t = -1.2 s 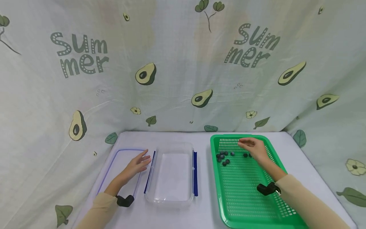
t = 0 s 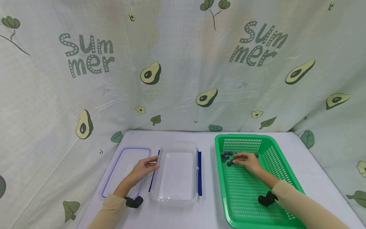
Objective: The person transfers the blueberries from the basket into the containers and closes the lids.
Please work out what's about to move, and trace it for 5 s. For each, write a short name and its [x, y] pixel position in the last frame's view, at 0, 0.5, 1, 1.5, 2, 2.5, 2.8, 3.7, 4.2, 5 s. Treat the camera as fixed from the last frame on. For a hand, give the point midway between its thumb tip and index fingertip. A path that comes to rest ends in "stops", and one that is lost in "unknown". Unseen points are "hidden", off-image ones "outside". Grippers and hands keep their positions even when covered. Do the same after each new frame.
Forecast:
dark blueberry: [232, 162] [232, 162] [234, 159] [235, 154] [233, 144] [223, 138] [216, 137] [195, 134] [183, 135] [177, 146]
right hand: [236, 161] [235, 163] [237, 161] [238, 154] [236, 146] [226, 139] [219, 137] [199, 133] [186, 136] [180, 147]

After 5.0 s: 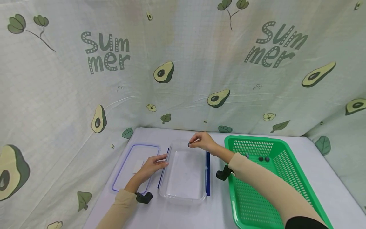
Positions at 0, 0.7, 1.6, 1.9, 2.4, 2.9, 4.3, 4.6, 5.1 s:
dark blueberry: [189, 145] [190, 155] [202, 156] stops
right hand: [190, 146] [191, 156] [204, 140] [214, 137] [230, 140] [240, 149] [241, 166] stops

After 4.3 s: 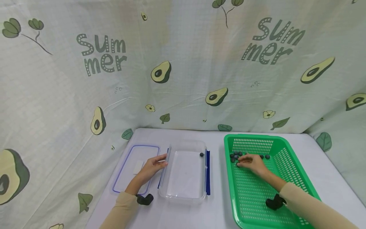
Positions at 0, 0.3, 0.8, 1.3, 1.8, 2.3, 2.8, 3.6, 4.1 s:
dark blueberry: [237, 165] [237, 165] [238, 166] [241, 161] [242, 154] [241, 147] [234, 142] [212, 137] [198, 138]
right hand: [241, 164] [241, 165] [241, 166] [244, 163] [247, 156] [246, 148] [239, 143] [215, 137] [202, 138]

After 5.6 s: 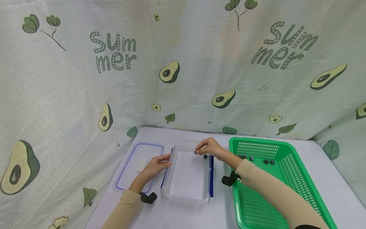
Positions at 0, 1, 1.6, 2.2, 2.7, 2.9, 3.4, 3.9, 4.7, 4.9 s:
right hand: [197, 153] [209, 143] [229, 143] [241, 152] [244, 160] [244, 163] [243, 165] [241, 165] [243, 163] [243, 162]

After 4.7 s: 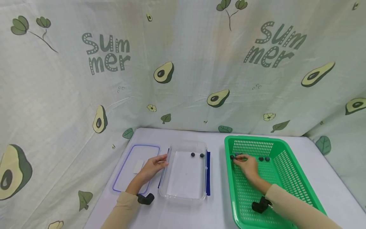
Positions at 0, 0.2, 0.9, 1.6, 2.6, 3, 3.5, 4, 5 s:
dark blueberry: [234, 160] [235, 158] [238, 148] [235, 139] [212, 134] [202, 137] [193, 143] [189, 149] [191, 156]
right hand: [238, 161] [239, 160] [241, 148] [239, 139] [217, 134] [207, 137] [197, 145] [195, 151] [203, 145]

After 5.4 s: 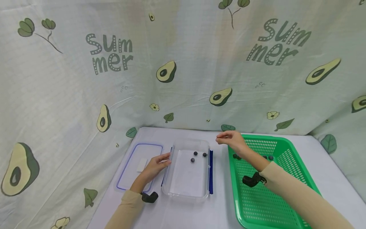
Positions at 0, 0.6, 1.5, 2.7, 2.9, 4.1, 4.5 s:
dark blueberry: [238, 157] [238, 157] [238, 157] [239, 156] [239, 156] [241, 151] [241, 148]
right hand: [219, 140] [238, 143] [245, 155] [242, 158] [243, 159] [245, 151] [245, 148]

